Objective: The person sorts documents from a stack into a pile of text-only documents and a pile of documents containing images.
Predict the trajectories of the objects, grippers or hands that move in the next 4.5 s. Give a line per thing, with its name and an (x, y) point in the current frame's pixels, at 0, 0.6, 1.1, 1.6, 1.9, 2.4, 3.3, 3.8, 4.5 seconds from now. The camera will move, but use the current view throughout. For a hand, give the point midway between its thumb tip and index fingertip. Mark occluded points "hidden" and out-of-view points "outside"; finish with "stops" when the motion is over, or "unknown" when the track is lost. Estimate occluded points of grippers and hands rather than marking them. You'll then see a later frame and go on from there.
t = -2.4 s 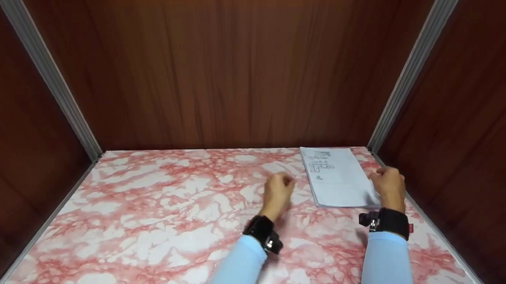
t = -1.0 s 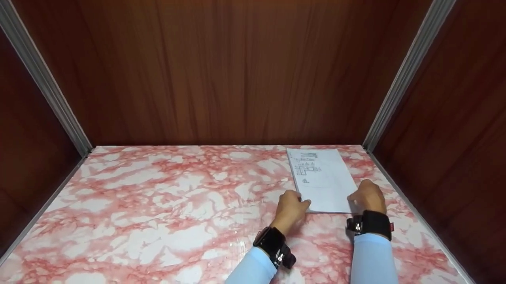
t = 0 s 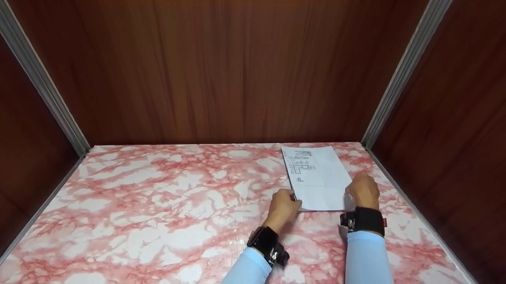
white document with small line drawing: (318, 178) (316, 178) (308, 176) (306, 177) (303, 178) (302, 180) (289, 172) (231, 171) (193, 182)
left hand: (302, 200) (300, 195) (292, 192) (289, 188) (284, 192) (278, 193) (261, 183) (203, 184) (166, 193)
right hand: (355, 188) (353, 183) (341, 177) (342, 178) (339, 181) (334, 185) (321, 177) (267, 177) (230, 185)

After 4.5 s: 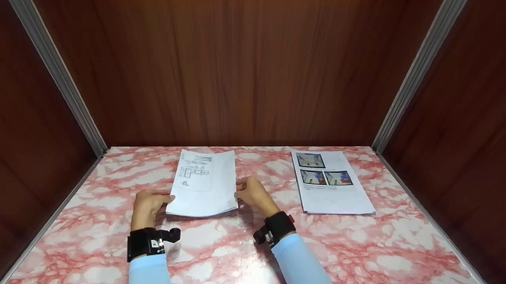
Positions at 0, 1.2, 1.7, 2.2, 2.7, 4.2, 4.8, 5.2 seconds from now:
sheet with three photos: (330, 181) (330, 181) (330, 181) (330, 181) (330, 181) (327, 181) (324, 180) (318, 173)
left hand: (179, 193) (161, 193) (198, 163) (280, 177) (303, 196) (311, 201) (312, 199) (303, 193)
right hand: (239, 186) (251, 182) (286, 167) (346, 172) (364, 191) (358, 193) (361, 189) (352, 179)

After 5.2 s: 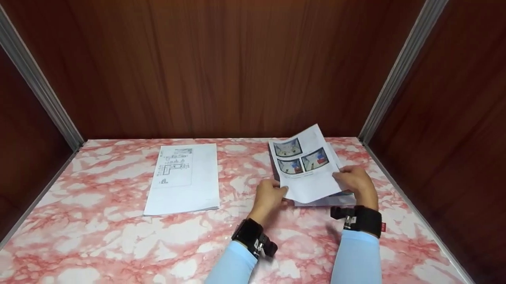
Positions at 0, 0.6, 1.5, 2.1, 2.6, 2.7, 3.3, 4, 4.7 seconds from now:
sheet with three photos: (305, 166) (259, 157) (250, 175) stops
sheet with six colorful photos: (328, 200) (328, 200) (328, 200) (328, 200) (328, 200) (328, 200) (328, 200) (314, 170) (315, 170)
left hand: (290, 186) (235, 171) (227, 188) (222, 191) (224, 186) (226, 186) (282, 176) (299, 194) (305, 189)
right hand: (339, 170) (295, 170) (291, 185) (291, 185) (296, 180) (299, 179) (345, 162) (348, 183) (350, 184)

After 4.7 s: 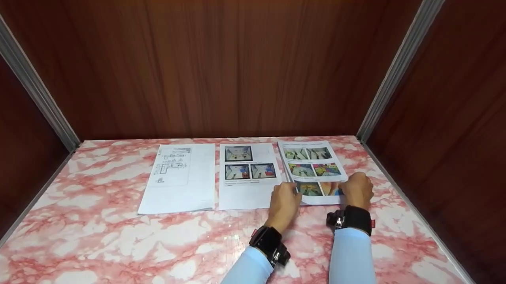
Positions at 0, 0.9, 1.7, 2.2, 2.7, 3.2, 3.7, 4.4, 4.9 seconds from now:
sheet with six colorful photos: (314, 171) (309, 172) (308, 171) (291, 155) (254, 157) (251, 167) (252, 172) stops
left hand: (304, 189) (295, 188) (288, 184) (265, 169) (225, 172) (223, 183) (223, 187) stops
right hand: (348, 182) (344, 183) (341, 178) (325, 163) (289, 162) (285, 172) (285, 177) (286, 179) (288, 178)

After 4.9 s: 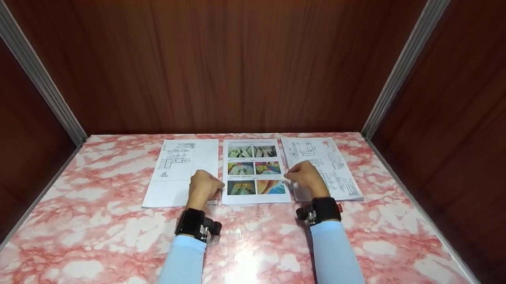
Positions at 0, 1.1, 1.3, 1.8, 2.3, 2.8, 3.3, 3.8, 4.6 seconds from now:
left hand: (225, 183) (294, 175) (304, 180) (307, 182) (310, 182) (305, 179) (309, 184) (309, 185) (302, 177)
right hand: (291, 174) (345, 171) (349, 179) (354, 183) (358, 176) (359, 167) (365, 172) (365, 175) (359, 172)

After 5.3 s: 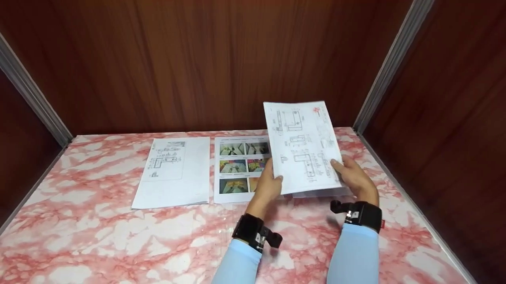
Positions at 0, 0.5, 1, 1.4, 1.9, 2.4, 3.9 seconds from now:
technical drawing document with red stamp: (303, 147) (277, 146) (222, 136) (176, 148) (173, 160) (174, 167) (174, 171)
left hand: (281, 163) (251, 156) (195, 147) (148, 158) (146, 169) (151, 177) (148, 176)
right hand: (335, 155) (309, 156) (255, 158) (212, 169) (211, 176) (213, 182) (214, 186)

